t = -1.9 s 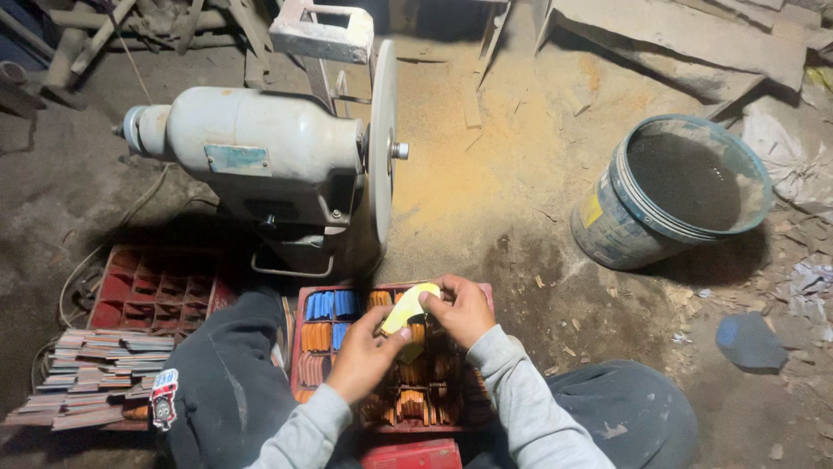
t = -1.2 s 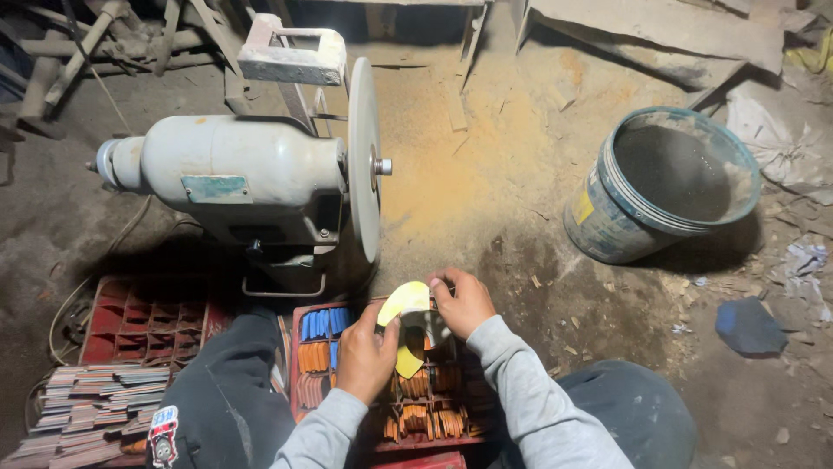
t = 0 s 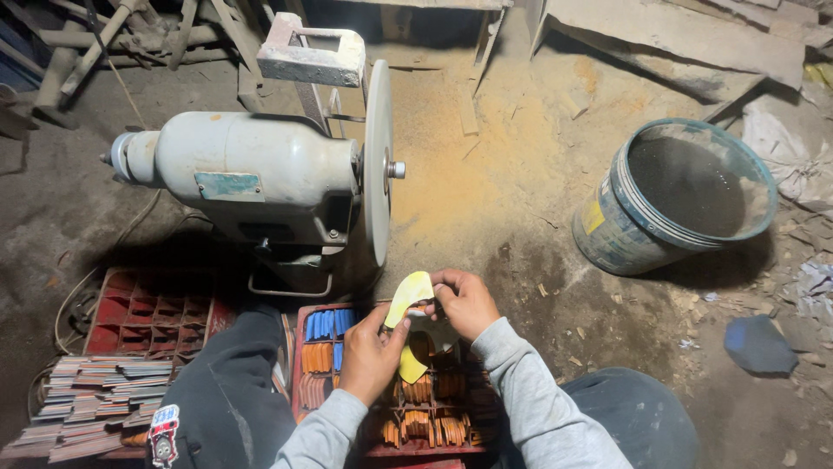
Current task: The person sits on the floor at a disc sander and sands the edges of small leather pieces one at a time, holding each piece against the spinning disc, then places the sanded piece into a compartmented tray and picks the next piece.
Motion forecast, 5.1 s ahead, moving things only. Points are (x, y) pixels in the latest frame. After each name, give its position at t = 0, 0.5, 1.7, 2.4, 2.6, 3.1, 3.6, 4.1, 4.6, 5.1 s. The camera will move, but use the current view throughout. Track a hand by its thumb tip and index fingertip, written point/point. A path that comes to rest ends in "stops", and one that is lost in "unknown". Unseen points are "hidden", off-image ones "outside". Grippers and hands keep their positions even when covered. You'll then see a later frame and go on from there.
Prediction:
curved yellow leather piece with pale back: (410, 293) (399, 267) (387, 287) (386, 249) (385, 259) (390, 287) (387, 247) (393, 300) (408, 284) (387, 251)
left hand: (407, 322)/(400, 305) (404, 298)/(411, 299) (385, 320)/(376, 309) (390, 278)/(391, 289) (387, 293)/(389, 301) (387, 317)/(377, 301) (391, 278)/(390, 288) (381, 324)/(374, 304) (414, 323)/(396, 285) (397, 285)/(400, 279)
right hand: (436, 287)/(421, 285) (424, 280)/(411, 259) (422, 297)/(408, 286) (405, 274)/(389, 247) (405, 282)/(390, 259) (430, 300)/(412, 292) (404, 275)/(389, 244) (434, 298)/(414, 291) (411, 292)/(420, 283) (412, 270)/(396, 247)

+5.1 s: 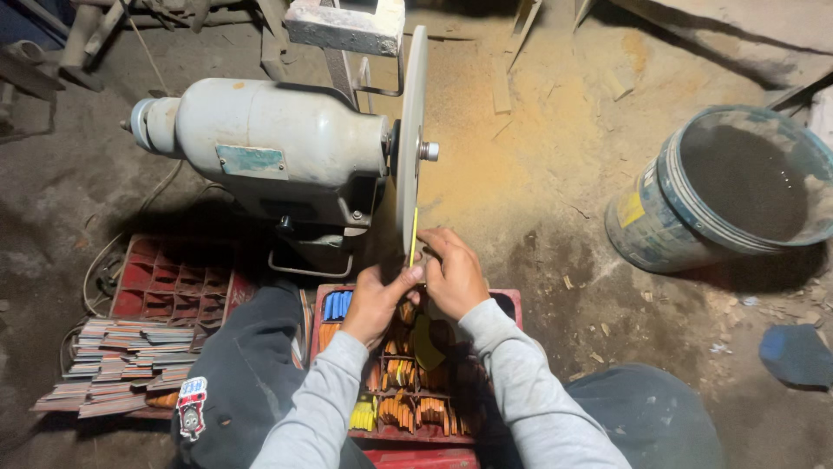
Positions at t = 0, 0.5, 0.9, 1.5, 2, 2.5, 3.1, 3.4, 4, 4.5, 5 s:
curved yellow leather piece with pale back: (414, 237) (417, 283) (453, 316) (448, 313) (461, 320) (461, 320) (461, 320) (461, 320) hidden hidden hidden
curved yellow leather piece with pale back: (426, 344) (426, 344) (426, 341) (427, 340) (409, 339) (447, 310) (450, 299) (435, 271) (411, 230) (417, 267) (412, 231)
left hand: (419, 270)/(422, 264) (425, 311)/(412, 283) (428, 342)/(409, 329) (430, 335)/(405, 316) (402, 327)/(399, 331) (420, 317)/(429, 323) (434, 323)/(442, 315) (427, 302)/(421, 282) (409, 264)/(411, 260) (413, 299)/(406, 280) (412, 263)/(413, 262)
right hand: (436, 256)/(420, 231) (437, 286)/(422, 275) (462, 309)/(457, 299) (460, 297)/(457, 288) (459, 293)/(463, 285) (462, 305)/(462, 289) (462, 288)/(457, 280) (445, 265)/(441, 255) (419, 253)/(411, 218) (432, 270)/(423, 249) (416, 255)/(412, 218)

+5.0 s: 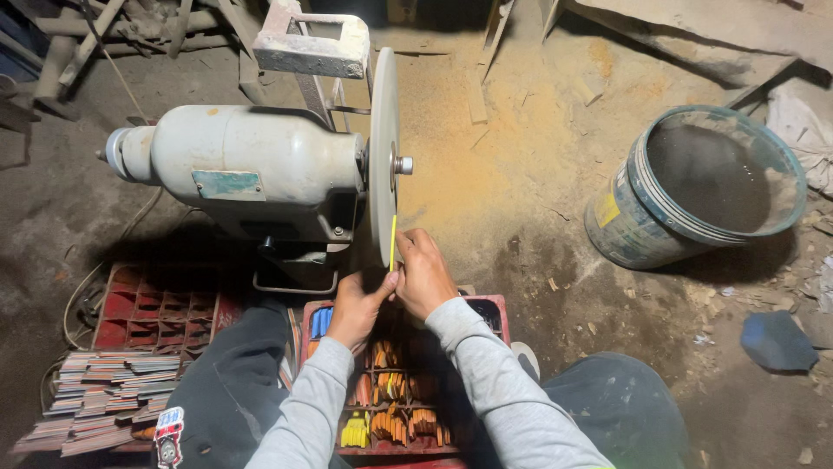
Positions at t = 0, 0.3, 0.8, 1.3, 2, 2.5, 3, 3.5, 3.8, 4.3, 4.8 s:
curved yellow leather piece with pale back: (393, 244) (391, 255) (401, 274) (393, 245) (395, 292) (393, 246) (391, 263) (404, 274) (393, 247) (408, 292) (403, 280)
left hand: (397, 275)/(398, 274) (394, 289)/(398, 287) (402, 304)/(400, 286) (396, 276)/(396, 277) (390, 326)/(384, 304) (398, 280)/(399, 273) (393, 301)/(398, 292) (405, 307)/(399, 288) (397, 280)/(399, 272) (424, 338)/(419, 324) (411, 306)/(395, 281)
right hand: (400, 267)/(394, 231) (398, 280)/(392, 242) (416, 277)/(406, 261) (397, 270)/(397, 241) (411, 310)/(408, 303) (401, 266)/(396, 234) (397, 285)/(392, 253) (420, 279)/(412, 263) (406, 265)/(394, 231) (420, 308)/(410, 285) (430, 257)/(414, 257)

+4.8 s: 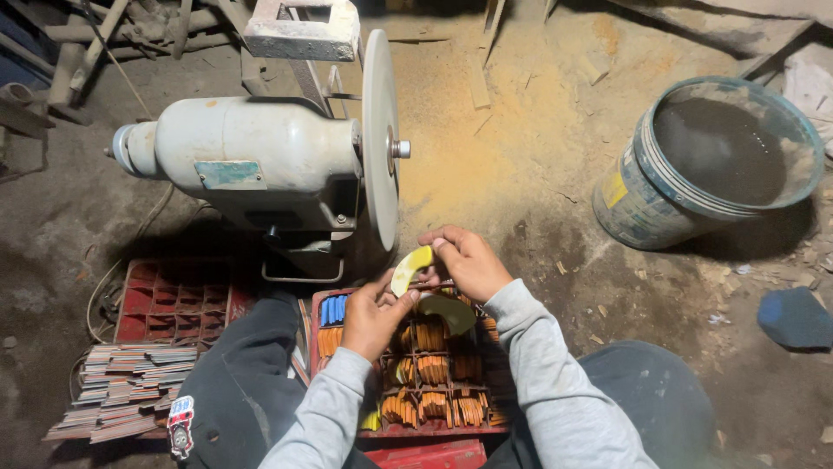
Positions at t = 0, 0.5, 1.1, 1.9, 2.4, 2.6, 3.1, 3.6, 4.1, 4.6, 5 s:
curved yellow leather piece with pale back: (409, 267) (396, 233) (404, 275) (396, 244) (406, 256) (398, 236) (398, 262) (409, 282) (399, 242) (398, 259) (409, 279)
left hand: (417, 293)/(401, 268) (402, 261)/(405, 259) (414, 303)/(400, 282) (400, 274)/(403, 276) (414, 286)/(416, 274) (405, 265)/(406, 268) (406, 291)/(408, 289) (404, 302)/(387, 295) (408, 268)/(408, 264) (406, 291)/(409, 285) (409, 301)/(388, 279)
right hand: (434, 243)/(418, 243) (423, 249)/(398, 220) (434, 272)/(416, 265) (418, 262)/(396, 240) (428, 263)/(414, 247) (417, 253)/(397, 230) (415, 279)/(400, 258) (447, 267)/(432, 261) (423, 252)/(407, 237) (427, 269)/(404, 251) (430, 280)/(426, 275)

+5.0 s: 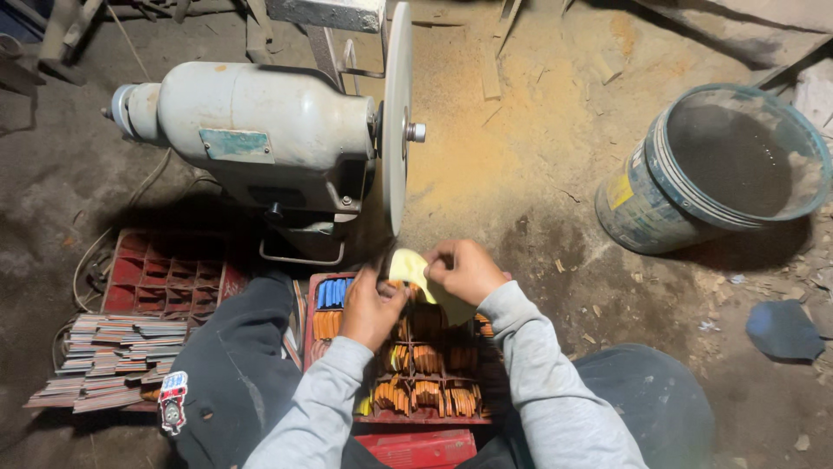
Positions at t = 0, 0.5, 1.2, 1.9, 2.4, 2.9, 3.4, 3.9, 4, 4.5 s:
curved yellow leather piece with pale back: (453, 304) (453, 304) (453, 304) (453, 304) (453, 304) (439, 291) hidden hidden hidden hidden
curved yellow leather piece with pale back: (409, 267) (414, 242) (401, 232) (413, 271) (442, 291) (443, 297) (432, 309) (420, 299) (399, 310) (388, 326)
stack of orange leather pieces: hidden hidden hidden hidden hidden (437, 283) (435, 293) (430, 290) (410, 301) (400, 319)
left hand: (407, 289)/(387, 266) (417, 276)/(421, 264) (400, 267)/(411, 263) (399, 303)/(400, 275) (402, 293)/(394, 276) (442, 298)/(416, 269) (430, 305)/(425, 273) (415, 277)/(419, 270) (408, 283)/(409, 276) (388, 290)/(397, 290)
right hand: (431, 269)/(426, 264) (428, 244)/(420, 232) (416, 254)/(405, 220) (447, 276)/(436, 268) (458, 292)/(460, 278) (455, 299)/(456, 281) (440, 325)/(447, 294) (423, 316)/(442, 286) (405, 327)/(423, 298) (387, 344)/(411, 296)

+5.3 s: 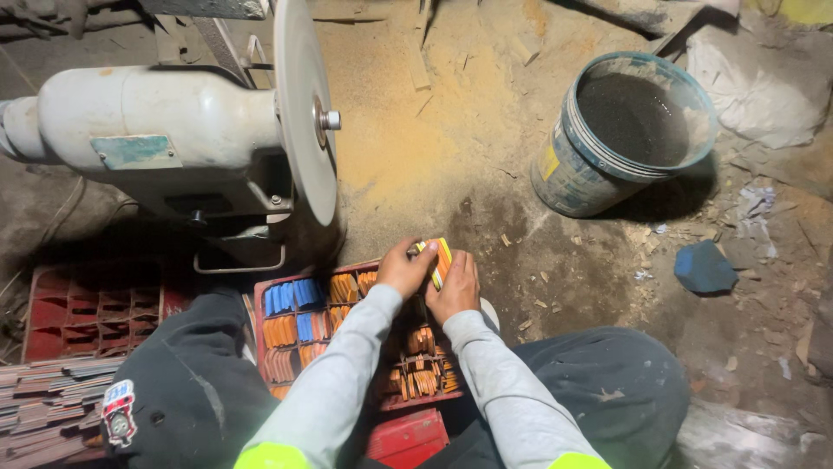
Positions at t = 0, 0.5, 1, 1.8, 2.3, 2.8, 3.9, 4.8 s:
left hand: (442, 240)/(421, 233) (446, 239)/(430, 234) (453, 252)/(436, 235) (410, 284)/(404, 266) (442, 266)/(447, 255) (427, 277)/(431, 266) (433, 331)/(441, 297) (430, 303)/(433, 299)
right hand: (432, 278)/(450, 250) (434, 283)/(442, 249) (450, 271)/(448, 265) (498, 235)/(500, 219) (472, 255)/(478, 237) (466, 264)/(469, 244) (471, 269)/(470, 255) (458, 280)/(463, 266)

